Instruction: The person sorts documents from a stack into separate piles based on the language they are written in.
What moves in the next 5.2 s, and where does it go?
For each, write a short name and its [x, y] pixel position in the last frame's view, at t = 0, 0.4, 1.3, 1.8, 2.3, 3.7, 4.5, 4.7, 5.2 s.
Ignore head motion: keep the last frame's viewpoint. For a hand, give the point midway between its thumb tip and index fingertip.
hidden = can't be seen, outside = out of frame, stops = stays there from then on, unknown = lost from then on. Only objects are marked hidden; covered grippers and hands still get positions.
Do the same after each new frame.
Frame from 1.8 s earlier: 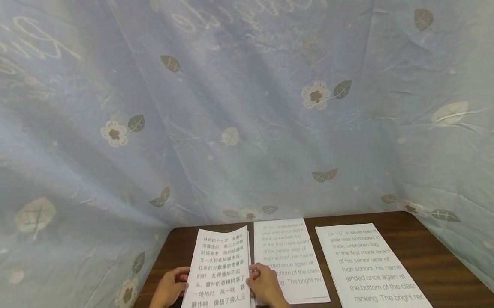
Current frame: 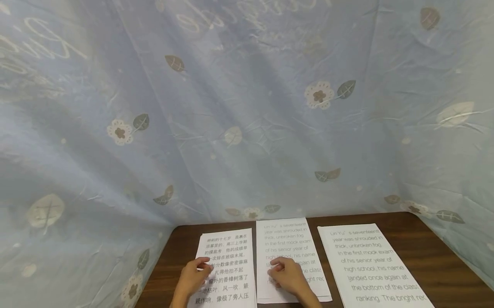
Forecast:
left hand: [211, 262] [223, 258] [251, 252] [256, 253] [258, 256] [259, 255] [261, 255] [262, 255] [266, 256]
right hand: [269, 267] [286, 263] [313, 257] [318, 258] [316, 260] [315, 256] [318, 256] [319, 256] [325, 257]

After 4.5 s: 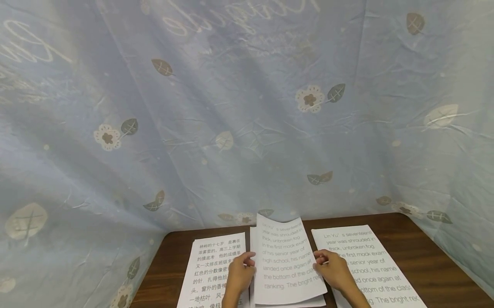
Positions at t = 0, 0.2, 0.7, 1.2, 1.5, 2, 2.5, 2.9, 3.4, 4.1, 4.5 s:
sheet with English text: [286, 258] [288, 258] [293, 257] [300, 258] [306, 259] [316, 261] [327, 261] [337, 265] [353, 266] [364, 267] [365, 267]
left hand: [255, 260] [256, 260] [260, 261] [267, 262] [273, 263] [282, 265] [293, 267] [305, 269] [317, 272] [330, 274] [332, 273]
right hand: [312, 259] [313, 259] [319, 260] [327, 260] [334, 259] [344, 262] [357, 265] [370, 269] [385, 271] [400, 275] [400, 274]

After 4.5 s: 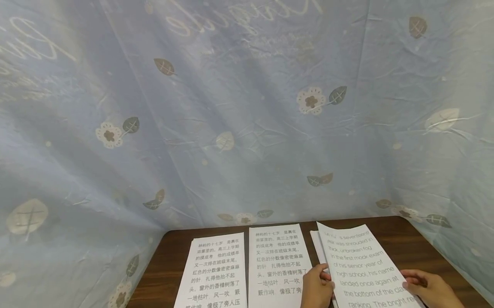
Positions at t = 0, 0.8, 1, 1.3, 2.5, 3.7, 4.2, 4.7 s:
left hand: [330, 275] [326, 273] [325, 272] [320, 270] [271, 258] [249, 258] [250, 261] [251, 262]
right hand: [399, 278] [396, 276] [391, 273] [380, 270] [322, 260] [309, 256] [308, 259] [308, 262]

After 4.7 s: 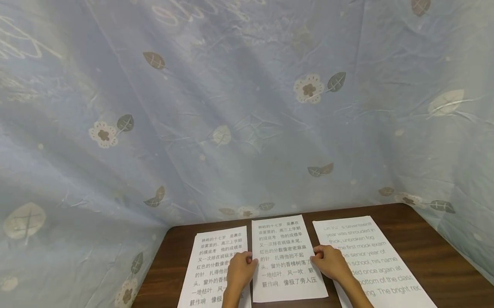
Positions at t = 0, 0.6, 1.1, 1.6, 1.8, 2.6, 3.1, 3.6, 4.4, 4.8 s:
sheet with Chinese text: [284, 255] [285, 255] [284, 255] [285, 256] [285, 255] [284, 254] [278, 255] [270, 256] [253, 260] [244, 262]
left hand: [254, 256] [254, 255] [255, 255] [254, 254] [254, 254] [254, 252] [247, 253] [239, 255] [221, 262] [211, 264]
right hand: [311, 253] [311, 253] [309, 252] [310, 252] [310, 252] [311, 251] [305, 253] [299, 253] [282, 257] [271, 258]

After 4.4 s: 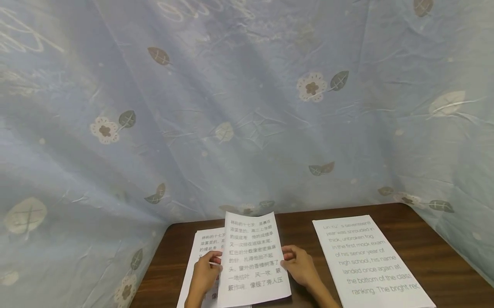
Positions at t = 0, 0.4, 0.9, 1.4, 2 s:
sheet with Chinese text: [252, 258] [243, 259] [231, 258] [221, 261] hidden
left hand: [221, 259] [210, 261] [200, 263] [190, 266] unknown
right hand: [281, 255] [270, 256] [259, 258] [250, 263] unknown

